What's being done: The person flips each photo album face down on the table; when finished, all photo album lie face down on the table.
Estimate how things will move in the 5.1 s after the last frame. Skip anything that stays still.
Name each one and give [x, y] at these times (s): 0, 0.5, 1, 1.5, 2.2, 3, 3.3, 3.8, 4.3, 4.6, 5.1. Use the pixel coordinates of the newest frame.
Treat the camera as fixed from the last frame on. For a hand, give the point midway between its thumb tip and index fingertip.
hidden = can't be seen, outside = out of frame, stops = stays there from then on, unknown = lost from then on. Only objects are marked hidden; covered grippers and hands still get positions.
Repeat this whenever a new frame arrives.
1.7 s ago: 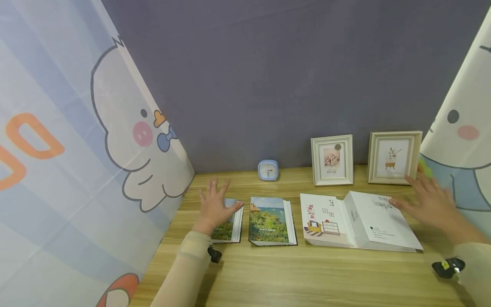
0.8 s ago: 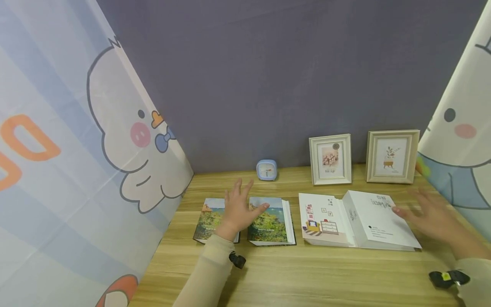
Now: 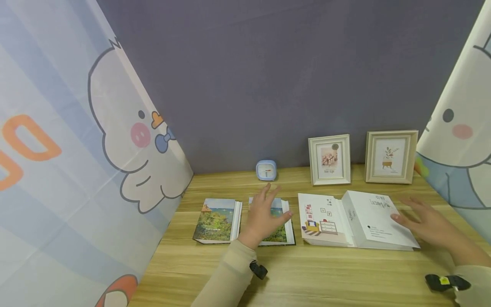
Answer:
left hand: [288, 201] [300, 205] [316, 209] [325, 210] [342, 215] [356, 221] [362, 228] [369, 232] [369, 226] [364, 222] [364, 219]
right hand: [406, 210] [403, 211] [404, 216] [401, 219] [399, 220] [397, 220] stops

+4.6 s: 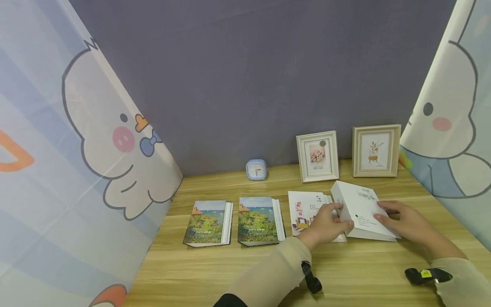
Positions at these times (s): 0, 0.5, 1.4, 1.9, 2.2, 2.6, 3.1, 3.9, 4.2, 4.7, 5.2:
left hand: [352, 217] [352, 214] [349, 212] [355, 216] [358, 221] [358, 225] [358, 223] [362, 222] [364, 221] [370, 219] [367, 213]
right hand: [382, 213] [380, 213] [381, 210] [387, 206] [388, 204] [390, 203] [391, 201] [390, 201] [388, 202] [383, 207] [376, 212]

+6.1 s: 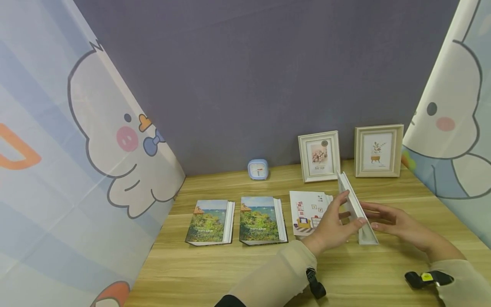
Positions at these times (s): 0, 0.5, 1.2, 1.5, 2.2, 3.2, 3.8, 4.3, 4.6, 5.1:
large white photo album with black text: [357, 209] [360, 209] [362, 206] [362, 205] [365, 205] [375, 206] [379, 207] stops
left hand: [362, 207] [358, 208] [354, 211] [355, 211] [354, 213] [365, 222] [371, 232] [372, 233] [371, 237] [369, 227]
right hand: [372, 217] [374, 216] [378, 213] [380, 212] [385, 214] [400, 213] [402, 212] stops

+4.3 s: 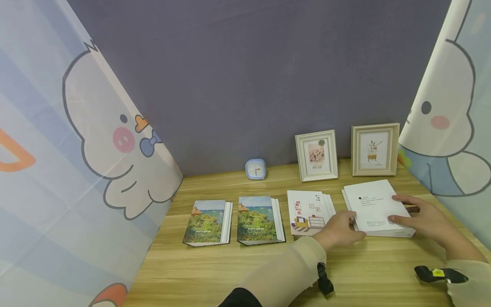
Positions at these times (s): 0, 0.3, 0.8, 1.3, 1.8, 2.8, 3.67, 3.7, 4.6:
left hand: [369, 232] [368, 236] [366, 226] [351, 218] [329, 211] [298, 211] [291, 216] [291, 217] [297, 227]
right hand: [398, 211] [399, 211] [398, 207] [394, 203] [376, 203] [338, 208] [328, 218] [328, 219] [329, 223]

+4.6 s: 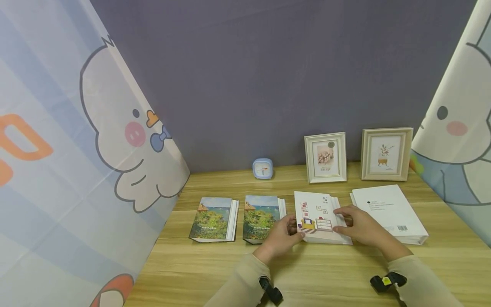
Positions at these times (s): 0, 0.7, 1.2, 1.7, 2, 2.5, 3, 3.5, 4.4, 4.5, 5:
right hand: [336, 226] [336, 226] [334, 226] [332, 227] [330, 226] [333, 223] [339, 221] [339, 220] [341, 213] [341, 211] [346, 207]

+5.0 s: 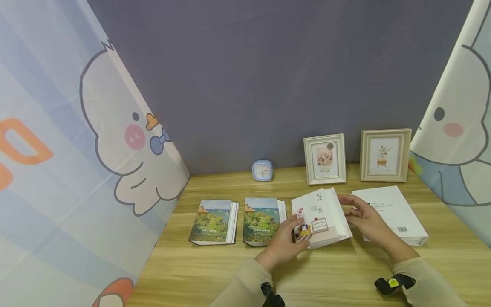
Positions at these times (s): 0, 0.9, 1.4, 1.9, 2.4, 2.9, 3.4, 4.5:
left hand: [310, 234] [315, 233] [317, 231] [315, 228] [318, 231] [316, 229] [312, 227] [306, 224]
right hand: [346, 209] [339, 215] [336, 220] [331, 225] [329, 226] [327, 232] stops

